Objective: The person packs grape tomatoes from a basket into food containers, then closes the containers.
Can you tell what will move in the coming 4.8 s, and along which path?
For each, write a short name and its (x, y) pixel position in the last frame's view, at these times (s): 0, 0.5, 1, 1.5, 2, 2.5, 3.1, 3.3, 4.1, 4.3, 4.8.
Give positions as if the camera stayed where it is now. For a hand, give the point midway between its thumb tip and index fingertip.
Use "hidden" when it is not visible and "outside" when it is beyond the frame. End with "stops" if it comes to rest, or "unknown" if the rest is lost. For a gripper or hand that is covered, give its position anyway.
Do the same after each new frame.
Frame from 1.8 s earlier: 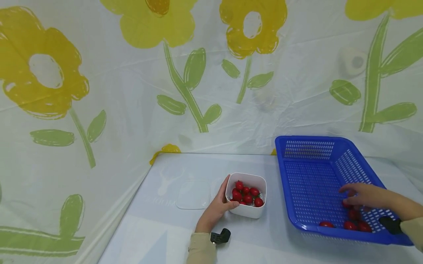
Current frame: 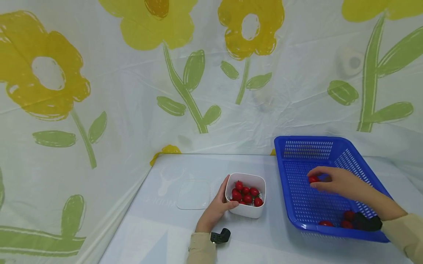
red grape tomato: (313, 180) (296, 173) (282, 174) (268, 176) (257, 181) (250, 185) (248, 191) (247, 191) (248, 199) stops
right hand: (309, 182) (292, 174) (279, 174) (265, 175) (255, 180) (248, 184) (243, 190) (243, 189) (249, 188) (255, 190) (277, 196)

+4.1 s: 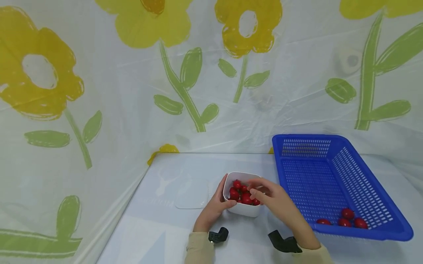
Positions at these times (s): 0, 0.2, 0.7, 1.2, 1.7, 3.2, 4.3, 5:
red grape tomato: (348, 214) (348, 214) (348, 214) (348, 214) (348, 214) (344, 209) (324, 194) (301, 188)
right hand: (247, 187) (253, 189) (275, 195) (303, 203) (330, 201) (339, 214) (321, 198) (299, 189)

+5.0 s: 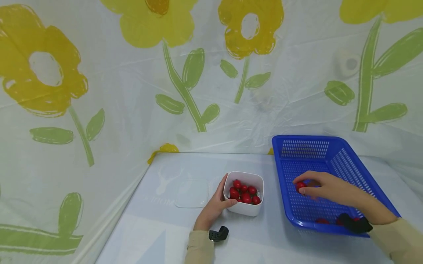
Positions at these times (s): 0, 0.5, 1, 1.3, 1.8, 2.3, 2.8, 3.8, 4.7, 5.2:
red grape tomato: (301, 187) (281, 176) (269, 179) (264, 179) (254, 184) (245, 190) (244, 194) hidden hidden hidden
right hand: (298, 188) (276, 177) (265, 180) (259, 181) (250, 184) (240, 192) (238, 196) (248, 199) (283, 200) (312, 207)

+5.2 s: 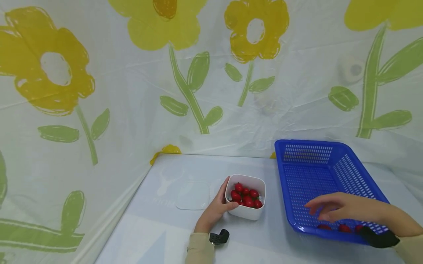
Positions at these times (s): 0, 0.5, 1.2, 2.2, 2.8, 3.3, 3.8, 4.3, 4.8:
red grape tomato: (344, 229) (344, 229) (340, 228) (332, 207) (319, 200) (301, 187) (276, 183) (265, 183) (254, 184)
right hand: (315, 212) (339, 219) (342, 230) (328, 209) (316, 202) (297, 188) (274, 184) (262, 183) (251, 184)

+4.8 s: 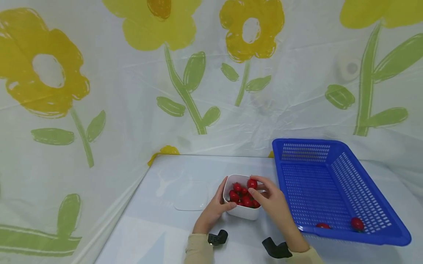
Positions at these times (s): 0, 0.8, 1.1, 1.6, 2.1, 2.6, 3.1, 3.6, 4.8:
red grape tomato: (252, 184) (243, 192) (242, 195) (241, 195) hidden hidden hidden hidden hidden
right hand: (249, 184) (239, 194) (240, 194) (239, 195) (239, 198) (254, 193) (278, 193) (308, 203) (345, 223)

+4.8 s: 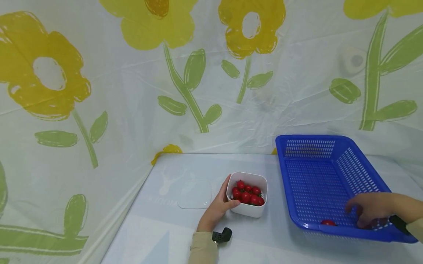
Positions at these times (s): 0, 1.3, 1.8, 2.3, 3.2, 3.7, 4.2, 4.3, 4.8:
red grape tomato: (364, 222) (321, 205) (299, 189) (285, 179) (260, 175) (252, 181) (250, 184) (250, 184) (254, 186)
right hand: (351, 220) (318, 211) (294, 191) (281, 179) (258, 174) (249, 182) (248, 185) stops

